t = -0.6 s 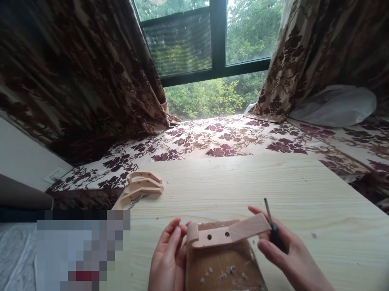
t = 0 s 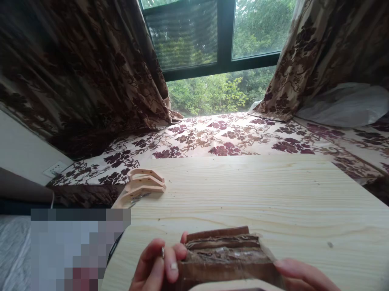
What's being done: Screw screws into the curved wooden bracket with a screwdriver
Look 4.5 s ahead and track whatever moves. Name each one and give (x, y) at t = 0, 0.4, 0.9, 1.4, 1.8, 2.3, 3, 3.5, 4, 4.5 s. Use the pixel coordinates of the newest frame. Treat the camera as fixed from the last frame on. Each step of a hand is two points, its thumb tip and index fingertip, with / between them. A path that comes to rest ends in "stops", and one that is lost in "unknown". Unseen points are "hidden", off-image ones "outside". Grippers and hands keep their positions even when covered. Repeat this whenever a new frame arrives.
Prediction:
black-handled screwdriver: (298, 241) (306, 247) (318, 255) (324, 261) (313, 262) (246, 247) (226, 246) (213, 248) (210, 240) (209, 253)
curved wooden bracket: (242, 249) (244, 254) (249, 263) (244, 252) (242, 253) (234, 259) (227, 265) (223, 268) (221, 268) (224, 271)
taped cardboard block: (233, 286) outside outside outside outside outside outside outside outside outside

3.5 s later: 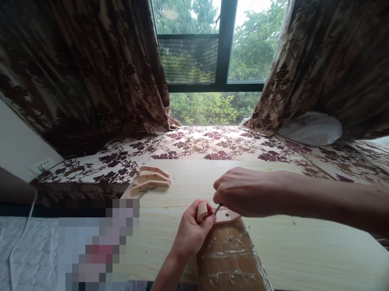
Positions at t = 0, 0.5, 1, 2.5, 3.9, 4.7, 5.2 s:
black-handled screwdriver: (219, 205) (217, 202) (218, 207) (217, 214) (224, 192) stops
curved wooden bracket: (226, 216) (226, 216) (227, 218) (224, 220) (228, 206) stops
taped cardboard block: (231, 255) (232, 255) (240, 258) (245, 262) (239, 243) (231, 228) (232, 231)
left hand: (215, 216)/(212, 215) (214, 216)/(212, 217) (216, 218)/(215, 219) (217, 225)/(214, 215) (220, 212)/(215, 209) stops
right hand: (229, 202)/(232, 210) (224, 197)/(224, 204) (225, 200)/(226, 207) (226, 207)/(229, 215) (229, 191)/(220, 195) (220, 184)/(211, 177) (220, 183)/(211, 177)

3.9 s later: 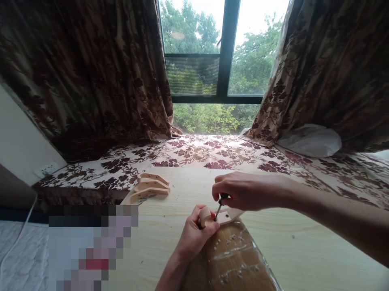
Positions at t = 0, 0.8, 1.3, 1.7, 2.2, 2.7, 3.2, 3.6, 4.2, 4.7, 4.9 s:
taped cardboard block: (236, 255) (229, 239) (230, 243) stops
right hand: (226, 200)/(218, 203) (218, 193)/(210, 185) (218, 192)/(210, 186) (214, 192)/(215, 189) (216, 194)/(213, 190) (216, 193)/(214, 189) (218, 193)/(213, 188) (216, 193)/(218, 192) (219, 193)/(215, 193) (218, 190)/(219, 192) (219, 192)/(221, 193)

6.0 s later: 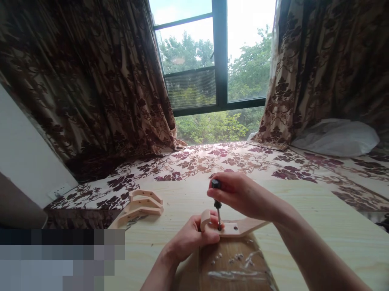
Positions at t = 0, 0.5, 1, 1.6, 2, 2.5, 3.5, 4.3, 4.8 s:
right hand: (209, 192)/(220, 197) (211, 201)/(217, 205) (211, 199)/(220, 204) (210, 193)/(225, 198) (209, 193)/(225, 198) (210, 194)/(226, 199) (211, 198)/(221, 203) (212, 192)/(226, 196) (212, 192)/(225, 196)

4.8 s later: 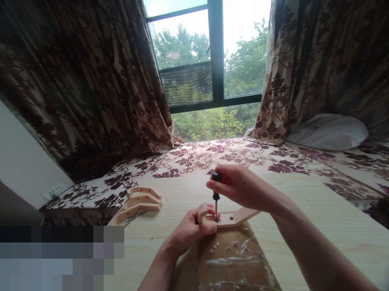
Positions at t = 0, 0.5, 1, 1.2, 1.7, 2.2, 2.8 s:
right hand: (209, 185)/(222, 189) (210, 190)/(218, 194) (210, 190)/(215, 195) (209, 186)/(221, 191) (209, 185)/(223, 190) (210, 184)/(221, 189) (210, 188)/(212, 191)

